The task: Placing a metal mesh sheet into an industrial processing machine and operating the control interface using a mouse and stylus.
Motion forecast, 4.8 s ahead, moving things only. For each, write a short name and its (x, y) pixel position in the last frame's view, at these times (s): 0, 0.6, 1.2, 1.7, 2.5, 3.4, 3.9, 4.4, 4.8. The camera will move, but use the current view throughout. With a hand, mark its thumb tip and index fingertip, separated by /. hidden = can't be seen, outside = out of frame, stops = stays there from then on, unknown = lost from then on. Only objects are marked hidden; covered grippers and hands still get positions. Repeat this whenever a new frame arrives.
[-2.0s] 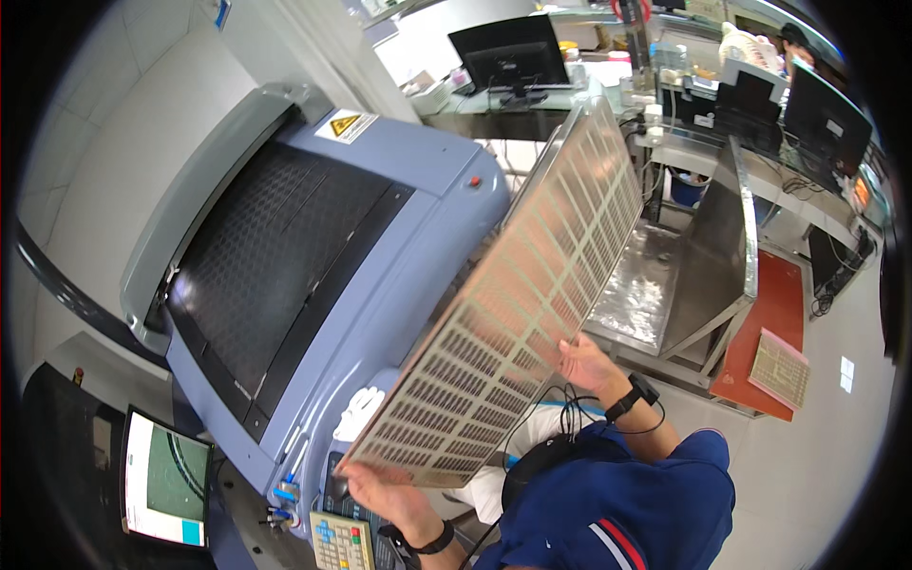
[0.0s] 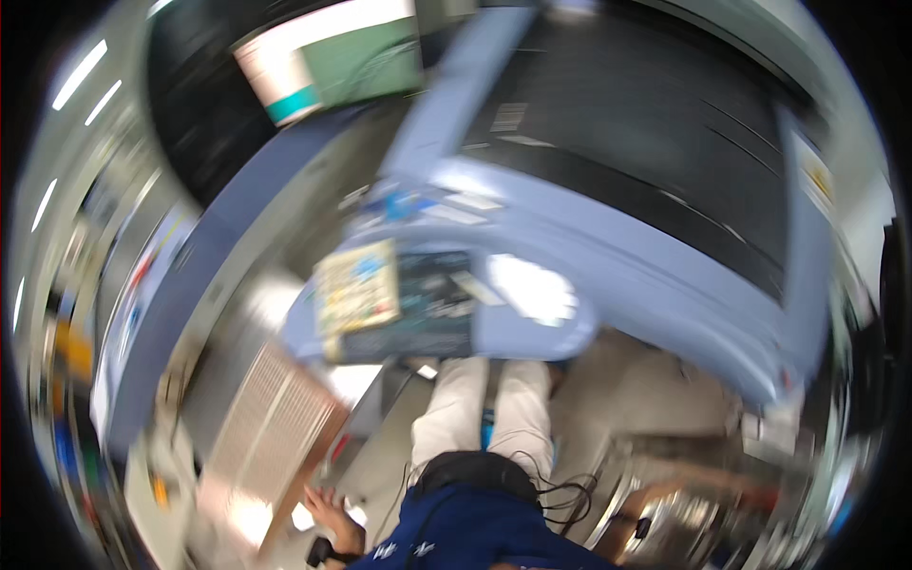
copper grid-patterned panel: (268, 445) (267, 459) (229, 474) (578, 86) (651, 138) stops
left hand: (303, 490)/(309, 487) (287, 512)/(280, 527) (270, 540)/(257, 533) (301, 336)/(295, 336) (304, 289)/(305, 286) (285, 286)/(292, 282) (282, 300)/(276, 283) (284, 302)/(294, 293) (304, 303)/(302, 288)
right hand: (670, 479)/(676, 478) (419, 415)/(410, 401) (338, 456)/(331, 434) (705, 268)/(697, 260) (610, 188)/(635, 164) (586, 232)/(613, 200) (590, 249)/(612, 223) (599, 249)/(612, 227) (606, 253)/(617, 231)

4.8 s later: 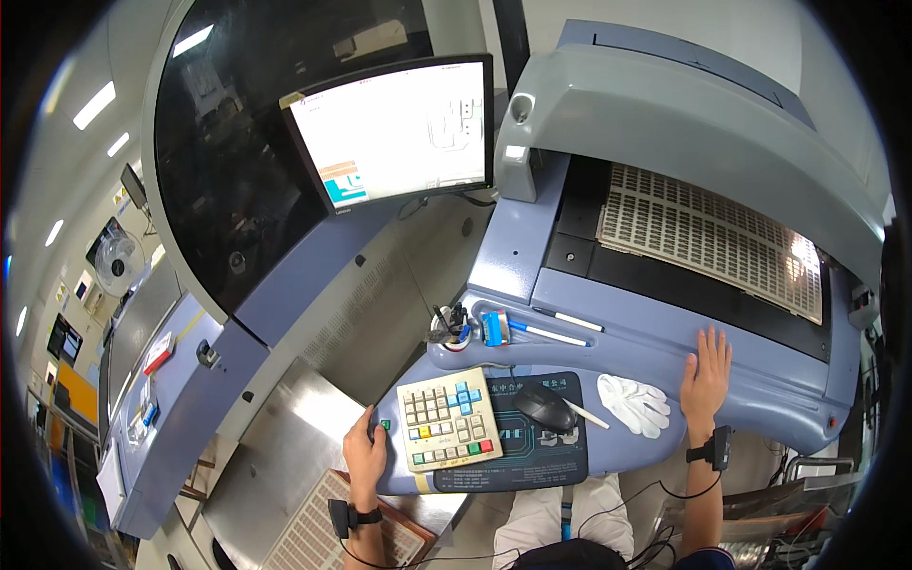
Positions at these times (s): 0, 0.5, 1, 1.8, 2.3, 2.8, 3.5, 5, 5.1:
copper grid-patterned panel: (715, 239) (715, 239) (715, 239) (743, 187) (850, 196) (730, 207) (721, 230) (708, 268) (708, 268)
right hand: (694, 356)/(701, 332) (698, 356)/(704, 332) (705, 349)/(711, 326) (773, 226)/(773, 215) (822, 186)/(840, 184) (733, 240)/(728, 251) (690, 285)/(708, 260) (671, 381)/(691, 355) (671, 381)/(691, 355)

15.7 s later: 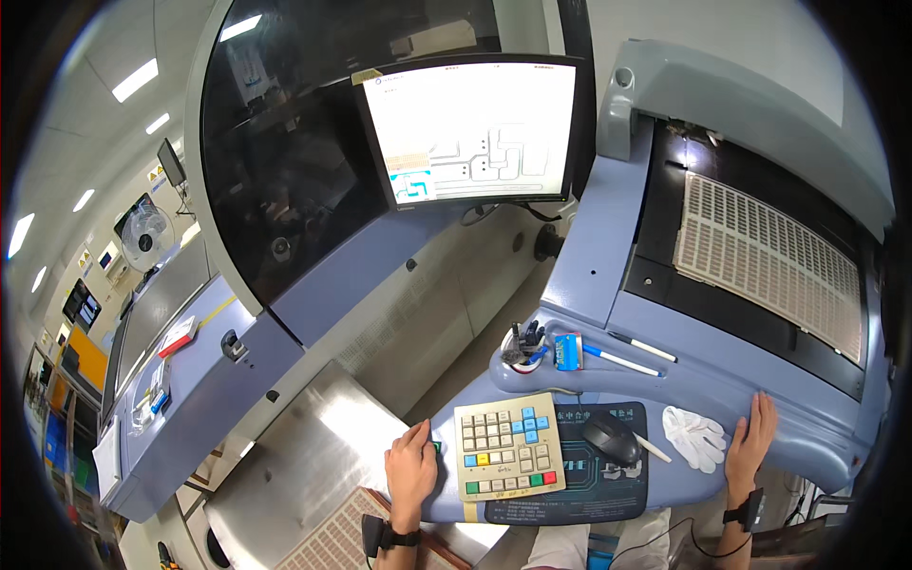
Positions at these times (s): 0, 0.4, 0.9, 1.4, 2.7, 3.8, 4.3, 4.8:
copper grid-patterned panel: (774, 258) (774, 258) (777, 277) (792, 549) (761, 560) hidden hidden hidden
copper grid-patterned panel: (342, 541) (342, 541) (342, 541) hidden hidden outside outside outside
left hand: (430, 444)/(429, 423) (429, 424)/(423, 411) (437, 408)/(426, 392) (725, 512)/(744, 486) (698, 518)/(700, 511) outside outside outside
right hand: (749, 420)/(758, 399) (791, 309)/(782, 304) (806, 308)/(799, 303) outside/(779, 566) (755, 558)/(762, 563) (668, 554)/(675, 516) outside (653, 528)/(650, 506)

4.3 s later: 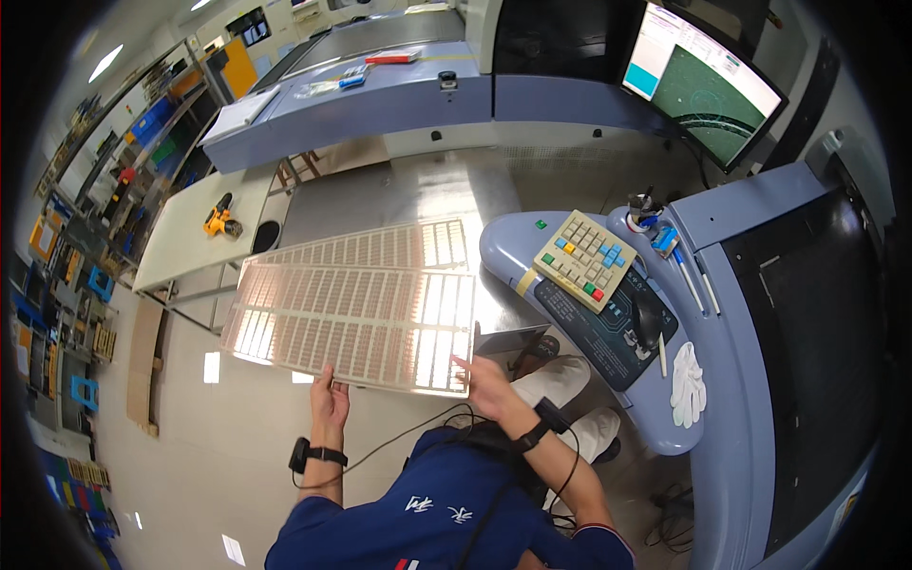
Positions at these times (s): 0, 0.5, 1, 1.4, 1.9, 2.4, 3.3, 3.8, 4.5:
copper grid-patterned panel: (349, 322) (483, 217) (822, 393) (827, 372) (821, 357) (812, 368) stops
left hand: (326, 366)/(328, 362) (429, 351)/(426, 287) (527, 236)/(528, 208) (539, 218)/(537, 206) (529, 221)/(528, 210) (528, 219)/(530, 211) (517, 217)/(519, 209) (535, 226)/(541, 219) (530, 240)/(535, 235)
right hand: (453, 358)/(443, 356) (625, 386)/(634, 372) (777, 524)/(778, 518) (803, 461)/(819, 456) (774, 376)/(799, 379) (774, 383)/(794, 385) (725, 408)/(749, 402) (729, 421)/(754, 414) (730, 428)/(752, 419)

